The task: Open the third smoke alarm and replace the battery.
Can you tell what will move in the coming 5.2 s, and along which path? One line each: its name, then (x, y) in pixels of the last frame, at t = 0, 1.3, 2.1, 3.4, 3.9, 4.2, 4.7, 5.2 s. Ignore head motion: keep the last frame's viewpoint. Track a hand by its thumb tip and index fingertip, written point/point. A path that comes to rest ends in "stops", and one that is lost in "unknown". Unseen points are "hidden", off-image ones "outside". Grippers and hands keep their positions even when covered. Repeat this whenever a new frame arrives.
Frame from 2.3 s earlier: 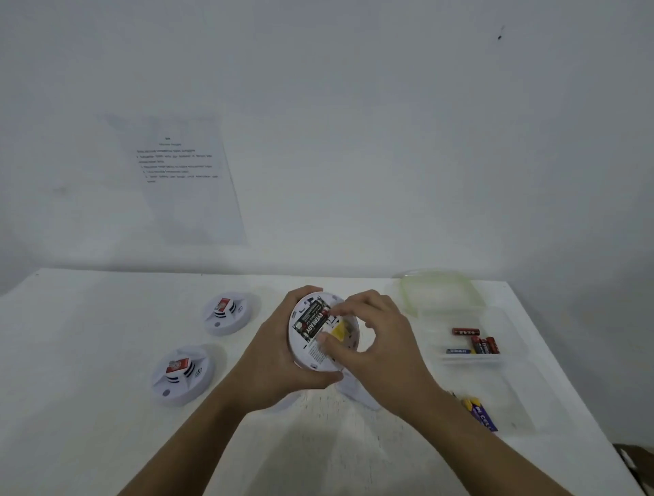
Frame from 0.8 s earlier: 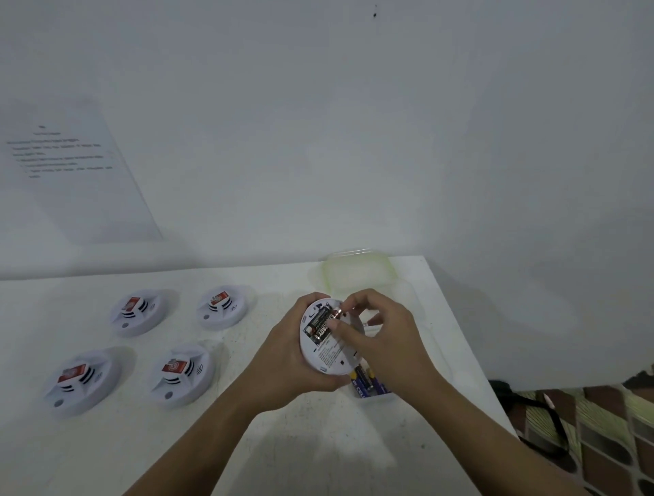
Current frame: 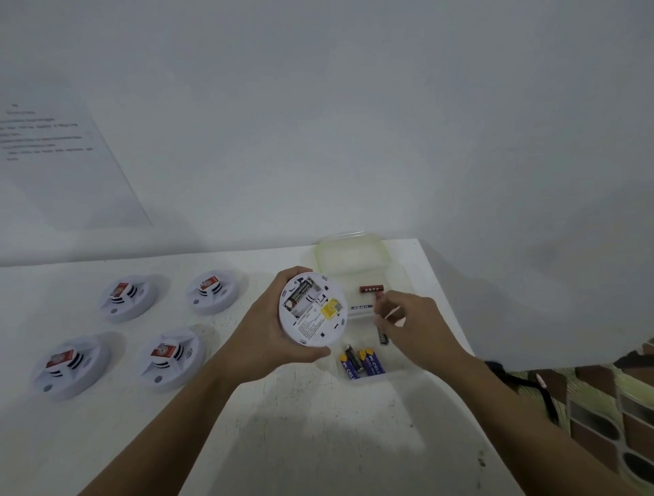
round white smoke alarm: (313, 309) (318, 307) (319, 307) (313, 301) (308, 285) (303, 288) (306, 281) (318, 290)
black AA battery: (382, 332) hidden hidden (385, 359) stops
black AA battery: (298, 294) (307, 290) (313, 294) (402, 341) stops
blue and yellow AA battery: (361, 307) (361, 307) (361, 307) (361, 307) (358, 307) (357, 308) (354, 244) (333, 269)
left hand: (329, 351)/(315, 276) (337, 344)/(324, 273) (342, 340)/(332, 280) (330, 338)/(316, 269) (324, 320)/(311, 255) (318, 323)/(306, 260) (323, 316)/(309, 253) (338, 328)/(320, 259)
right hand: (376, 317)/(376, 316) (304, 295)/(318, 279) (321, 303)/(309, 293) (375, 303)/(377, 312) (359, 302)/(357, 302) (359, 307)/(360, 304) (361, 243)/(355, 243) (340, 261)/(349, 259)

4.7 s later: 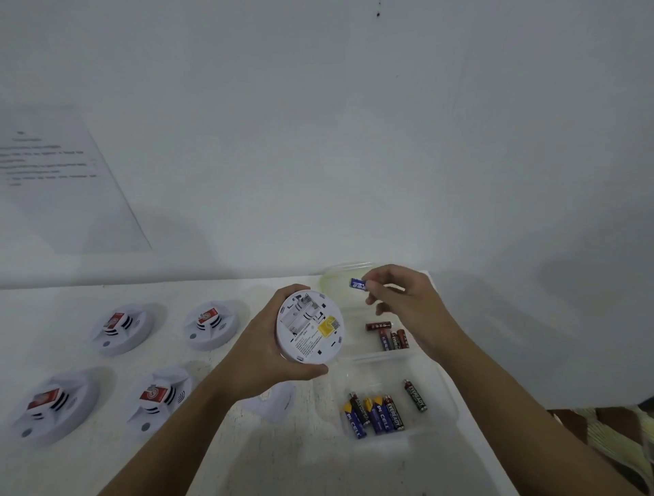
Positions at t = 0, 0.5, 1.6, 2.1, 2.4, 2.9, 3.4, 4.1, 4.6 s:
round white smoke alarm: (310, 326) (322, 339) (324, 352) (315, 339) (315, 334) (312, 328) (308, 330) (317, 344) (323, 348)
blue and yellow AA battery: (363, 285) (340, 317) (317, 343) (308, 332) (309, 326) (306, 321) (302, 322) (310, 336) (316, 340)
red AA battery: (378, 326) (378, 326) (378, 326) (378, 326) (378, 326) (370, 331) (359, 321) (352, 319) (335, 332)
left hand: (328, 367)/(314, 294) (344, 384)/(325, 304) (343, 391)/(332, 315) (332, 383)/(320, 307) (332, 376)/(319, 302) (328, 368)/(316, 298) (323, 371)/(313, 300) (337, 386)/(323, 312) (345, 390)/(330, 314)
right hand: (370, 284)/(364, 284) (348, 309)/(357, 306) (323, 334)/(324, 327) (362, 299)/(355, 300) (381, 321)/(378, 319) (374, 334)/(368, 331) (361, 323)/(356, 326) (363, 306)/(354, 296) (334, 337)/(325, 314)

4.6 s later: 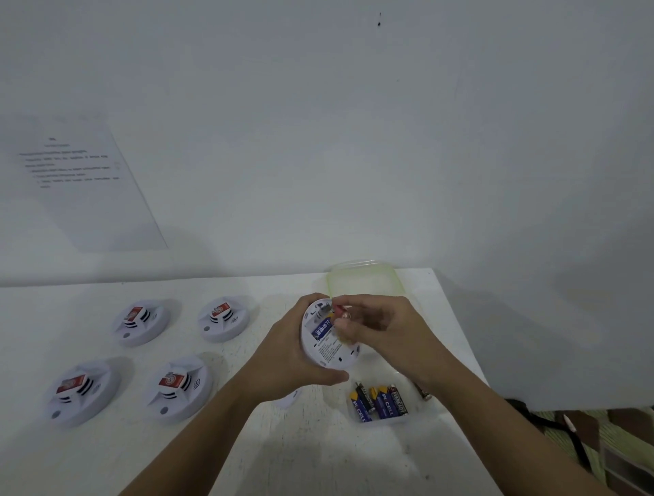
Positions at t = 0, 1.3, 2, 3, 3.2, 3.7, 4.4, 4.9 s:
round white smoke alarm: (330, 334) (329, 331) (337, 336) (205, 355) (204, 355) (213, 343) (248, 323) (259, 317)
white smoke alarm back plate: (287, 399) (287, 399) (287, 399) (270, 380) (273, 381) (274, 309) (248, 318) (253, 311)
blue and yellow AA battery: (323, 327) (327, 318) (330, 328) (197, 348) (197, 348) (206, 338) hidden hidden
red AA battery: (340, 312) (319, 313) (323, 319) (174, 346) (174, 345) (183, 333) hidden hidden
left hand: (350, 373)/(336, 303) (348, 370)/(336, 297) (353, 380)/(343, 300) (222, 399)/(207, 318) (222, 396)/(207, 316) (233, 383)/(218, 311) (254, 359)/(248, 296) (250, 346)/(247, 294)
right hand: (340, 322)/(331, 301) (310, 326)/(335, 297) (343, 317)/(346, 304) (263, 395)/(286, 375) (262, 401)/(281, 372) (278, 304)/(270, 302) (235, 327)/(239, 301) (236, 325)/(239, 301)

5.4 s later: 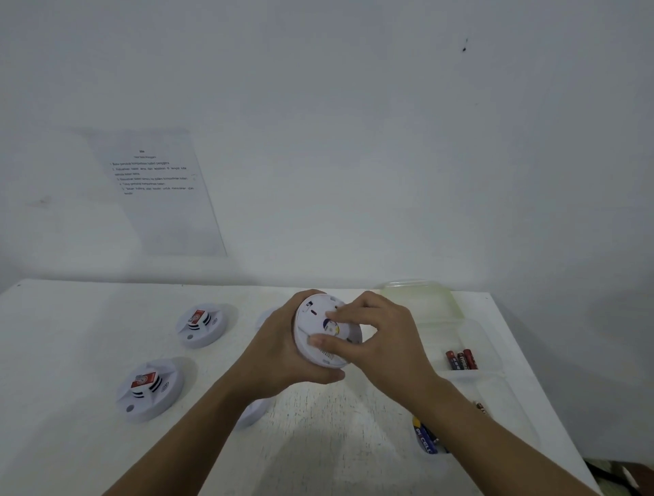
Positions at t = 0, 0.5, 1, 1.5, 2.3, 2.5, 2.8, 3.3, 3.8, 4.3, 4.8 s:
round white smoke alarm: (326, 330) (325, 321) (320, 323) (323, 334) (321, 320) (324, 320) (326, 319) (328, 327) (325, 335) (325, 328) (303, 341)
white smoke alarm back plate: (331, 326) (328, 317) (323, 320) (325, 332) (323, 316) (326, 315) (328, 312) (333, 323) (335, 332) hidden hidden
left hand: (331, 365)/(325, 305) (344, 359)/(330, 286) (331, 360)/(321, 291) (333, 373)/(327, 297) (332, 356)/(321, 289) (334, 357)/(324, 288) (331, 355)/(320, 288) (341, 362)/(331, 293) (336, 364)/(325, 312) (331, 370)/(312, 290) (311, 384)/(291, 303)
right hand: (313, 338)/(324, 312) (325, 341)/(334, 300) (319, 343)/(321, 305) (314, 352)/(318, 303) (314, 334)/(324, 309) (316, 336)/(329, 299) (317, 331)/(329, 293) (313, 330)/(340, 309) (313, 327)/(329, 305) (352, 315)/(331, 308) (327, 313)/(317, 309)

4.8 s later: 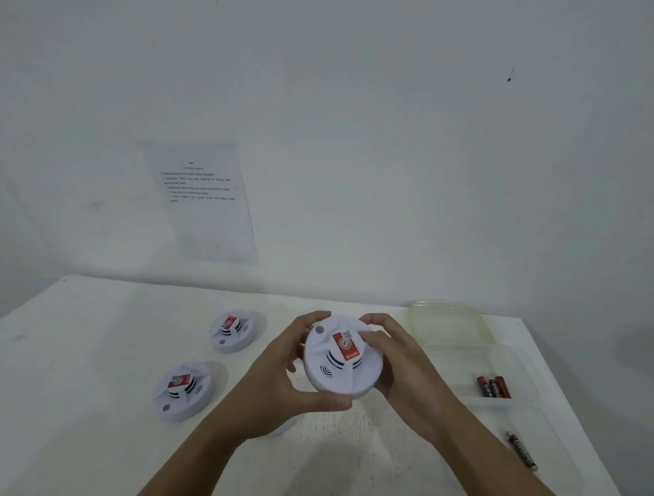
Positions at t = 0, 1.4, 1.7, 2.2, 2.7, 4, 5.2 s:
round white smoke alarm: (343, 355) (218, 361) (185, 349) (145, 347) (140, 343) stops
left hand: (352, 399)/(333, 317) (158, 382)/(164, 333) (116, 372)/(121, 324) (63, 371)/(77, 322) (55, 367)/(72, 319) (72, 373)/(84, 312) (70, 373)/(86, 307)
right hand: (366, 329)/(356, 324) (165, 392)/(195, 332) (116, 388)/(160, 315) (73, 380)/(109, 313) (67, 373)/(102, 311) (73, 368)/(110, 310) (90, 355)/(113, 310)

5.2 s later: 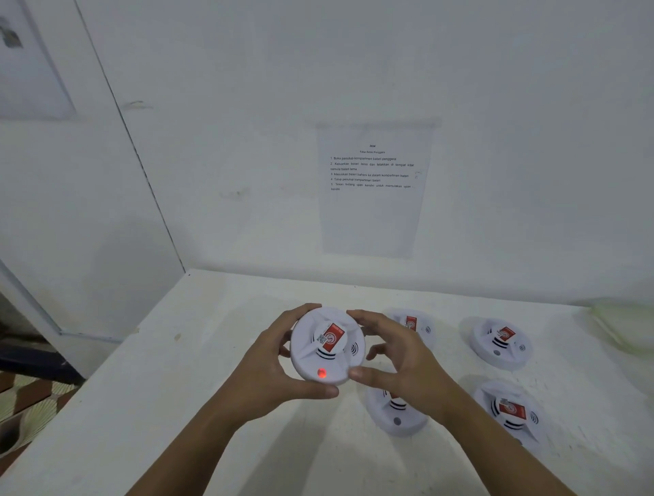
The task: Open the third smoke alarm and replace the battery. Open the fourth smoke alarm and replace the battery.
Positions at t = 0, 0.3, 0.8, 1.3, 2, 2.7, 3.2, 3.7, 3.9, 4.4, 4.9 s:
round white smoke alarm: (328, 345) (326, 345) (321, 352) (313, 380) (313, 382) (301, 379) stops
round white smoke alarm: (412, 327) (412, 327) (412, 327) (412, 327) (412, 327) (414, 329) (425, 314) (515, 316) (554, 341) (630, 375) outside
left hand: (337, 387)/(321, 310) (332, 388)/(322, 314) (327, 396)/(318, 325) (323, 419)/(319, 355) (330, 403)/(315, 337) (428, 355)/(407, 309) (437, 337)/(424, 289) (542, 347)/(501, 278) (585, 378)/(542, 305) outside/(608, 327) outside/(636, 353)
right hand: (346, 366)/(350, 313) (346, 371)/(348, 314) (337, 383)/(340, 321) (323, 403)/(331, 377) (341, 365)/(342, 337) (431, 358)/(435, 326) (448, 318)/(444, 300) (546, 301)/(509, 287) (573, 339)/(546, 312) outside/(639, 342) outside

